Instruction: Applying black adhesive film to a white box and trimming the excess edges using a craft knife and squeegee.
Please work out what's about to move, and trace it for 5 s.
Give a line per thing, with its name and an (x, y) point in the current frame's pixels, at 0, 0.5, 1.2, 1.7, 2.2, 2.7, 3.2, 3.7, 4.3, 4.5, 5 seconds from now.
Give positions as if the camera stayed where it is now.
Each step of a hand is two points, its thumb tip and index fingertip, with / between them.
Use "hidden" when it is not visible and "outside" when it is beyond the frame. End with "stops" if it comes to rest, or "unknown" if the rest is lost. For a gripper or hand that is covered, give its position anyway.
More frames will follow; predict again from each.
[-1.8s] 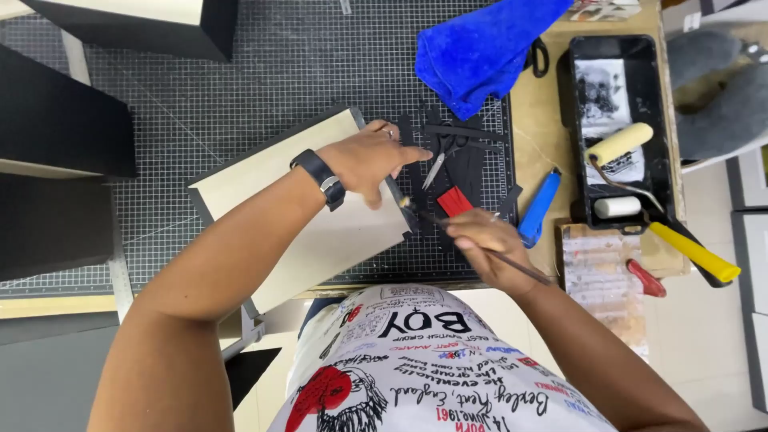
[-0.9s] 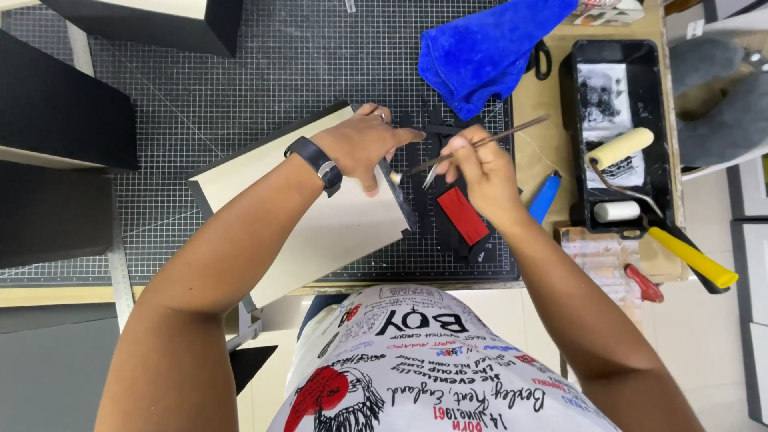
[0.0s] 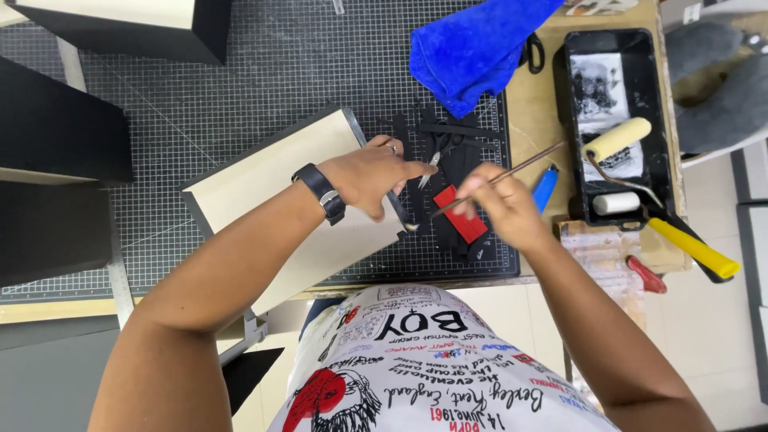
white box with black film edges: (300, 210) (302, 206) (304, 201) (304, 201) (304, 201) (289, 206) (286, 207) (291, 214) (277, 215) stops
thin long-handled brush: (485, 185) (483, 192) (604, 220) stops
red squeegee: (461, 214) (461, 214) (461, 214) (463, 212) (507, 183) (364, 124) (403, 201) (445, 194) (389, 202) (395, 209) (395, 213)
blue cloth: (473, 48) (473, 48) (484, 42) (493, 49) (479, 62) stops
left hand: (375, 218)/(429, 172) (379, 218)/(432, 177) (474, 86)/(465, 34) (465, 60)/(461, 71) (390, 74)/(387, 82) (336, 158)/(330, 137) (337, 158)/(331, 136) (350, 218)/(390, 158) (347, 209)/(366, 167) (349, 199)/(366, 167) (346, 188)/(362, 168)
right hand: (472, 180)/(459, 196) (472, 185)/(459, 202) (599, 206)/(604, 192) (481, 224)/(487, 213) (512, 193)/(518, 182) (358, 128)/(361, 114) (398, 205)/(394, 194) (442, 203)/(442, 180) (405, 207)/(382, 197) (410, 212)/(383, 202) (417, 217)/(389, 210)

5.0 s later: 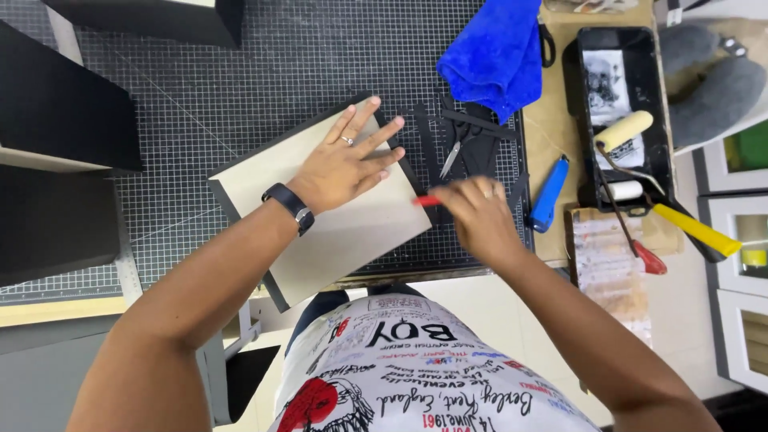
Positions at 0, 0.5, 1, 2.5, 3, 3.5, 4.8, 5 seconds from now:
red squeegee: (427, 200) (398, 143) (399, 148) (371, 113) (416, 189) (398, 143) (379, 103) (384, 115)
left hand: (388, 175)/(402, 155) (373, 150)/(391, 128) (363, 142)/(385, 115) (334, 138)/(335, 85) (341, 135)/(337, 83) (332, 137)/(339, 86) stops
right hand: (457, 203)/(432, 196) (417, 137)/(398, 131) (416, 139)/(399, 137) (393, 107)/(372, 105) (429, 185)/(415, 183) (432, 140)/(403, 134) (408, 100)/(382, 94) (421, 113)/(389, 106)

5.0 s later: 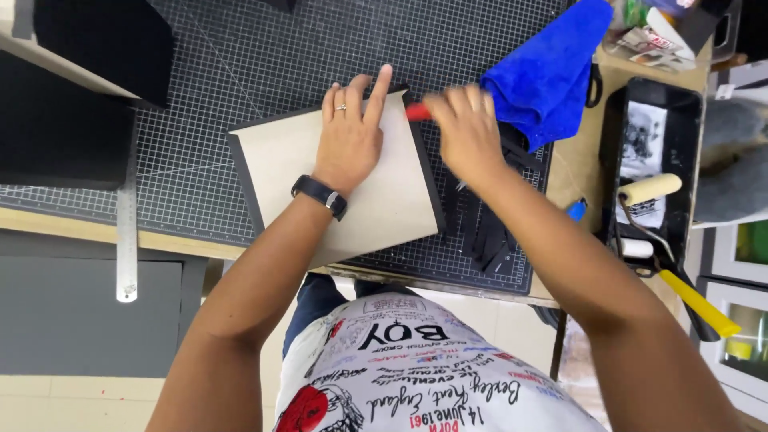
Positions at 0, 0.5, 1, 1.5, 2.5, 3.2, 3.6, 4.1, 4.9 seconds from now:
white box with black film edges: (337, 180) (339, 179) (339, 178) (338, 178) (335, 179) (332, 175) (323, 167) (354, 180) (353, 178)
red squeegee: (419, 112) (435, 199) (446, 237) (450, 225) (414, 90) (452, 103) (454, 122) (454, 217) (420, 73)
left hand: (363, 121)/(385, 70) (365, 120)/(388, 71) (373, 126)/(389, 72) (365, 122)/(388, 71) (359, 119)/(386, 70) (365, 271)/(376, 192) (244, 222)/(174, 149) (382, 114)/(378, 71) (389, 109)/(379, 64)
right hand: (456, 118)/(427, 104) (482, 208)/(442, 195) (474, 231)/(455, 229) (486, 225)/(459, 216) (449, 97)/(421, 82) (447, 110)/(450, 97) (442, 118)/(427, 104) (451, 220)/(447, 215) (421, 75)/(418, 69)

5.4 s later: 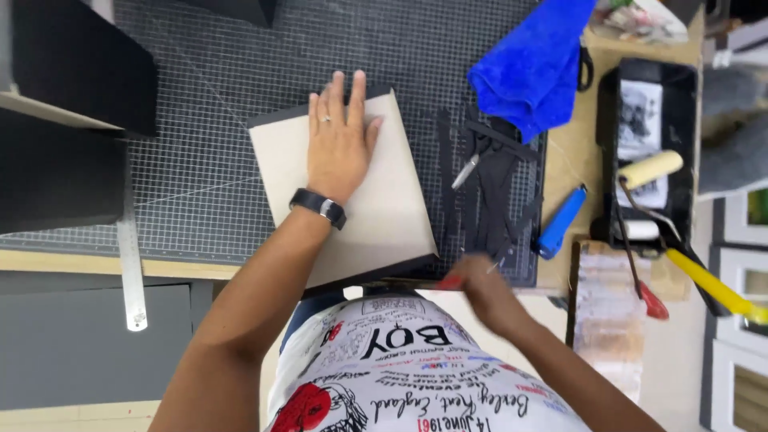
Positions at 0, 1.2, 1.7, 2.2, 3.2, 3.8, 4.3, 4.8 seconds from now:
thin long-handled brush: (626, 244) (723, 230) (710, 104) (753, 116) (486, 164) (486, 215) (522, 292) (492, 242)
red squeegee: (451, 282) (467, 215) stops
left hand: (380, 117)/(358, 74) (454, 198)/(444, 153) (453, 196)/(445, 153) (449, 203)/(454, 156) (440, 260)/(452, 212) (373, 179)/(402, 109) (377, 187)/(434, 130) (372, 174)/(408, 134)
right hand: (456, 278)/(445, 289) (730, 224)/(703, 220) (687, 95)/(686, 103) outside/(745, 115) (498, 159)/(473, 164) (489, 207)/(476, 206) (514, 278)/(502, 286) (486, 232)/(474, 236)

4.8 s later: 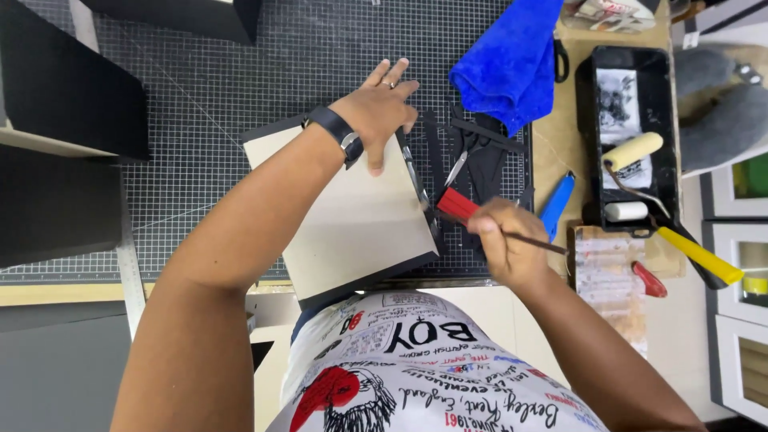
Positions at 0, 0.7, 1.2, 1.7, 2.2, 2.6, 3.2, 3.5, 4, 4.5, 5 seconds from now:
thin long-handled brush: (494, 229) (495, 219) (487, 235) (517, 264) (514, 256) (505, 254) (512, 292) (520, 299) (537, 256) (538, 250) (545, 289)
left hand: (369, 178)/(401, 136) (368, 179)/(403, 141) (376, 194)/(407, 159) (377, 192)/(409, 161) (382, 204)/(415, 177) (384, 209)/(417, 185) (387, 225)/(421, 199) (387, 226)/(418, 201) (394, 242)/(425, 222) (397, 242)/(427, 227) (398, 242)/(424, 220)
right hand: (487, 222)/(476, 227) (486, 205)/(478, 221) (474, 227)/(462, 231) (503, 250)/(492, 260) (500, 249)/(486, 248) (493, 246)/(481, 245) (498, 291)/(486, 291) (510, 301)/(496, 298) (541, 243)/(521, 254) (534, 237)/(514, 251) (543, 281)/(524, 276)

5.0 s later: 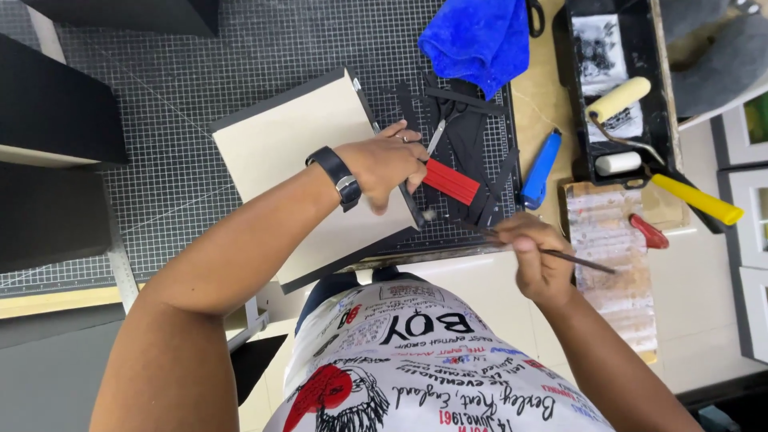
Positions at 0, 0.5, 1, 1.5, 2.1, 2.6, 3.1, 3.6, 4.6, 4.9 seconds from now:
thin long-handled brush: (520, 244) (529, 214) (523, 202) (477, 138) (436, 103) (416, 52) (415, 48) (401, 37) (400, 17) (404, 23)
left hand: (377, 216)/(403, 193) (378, 217)/(404, 199) (374, 214)/(401, 190) (347, 149)/(373, 117) (337, 111)/(351, 74) (339, 104)/(353, 75) stops
right hand: (516, 235)/(499, 234) (543, 202)/(517, 214) (531, 187)/(511, 200) (470, 124)/(456, 142) (419, 89)/(411, 109) (400, 34)/(401, 62) (396, 32)/(398, 63) (382, 23)/(384, 41) (384, 2)/(385, 26) (387, 7)/(389, 33)

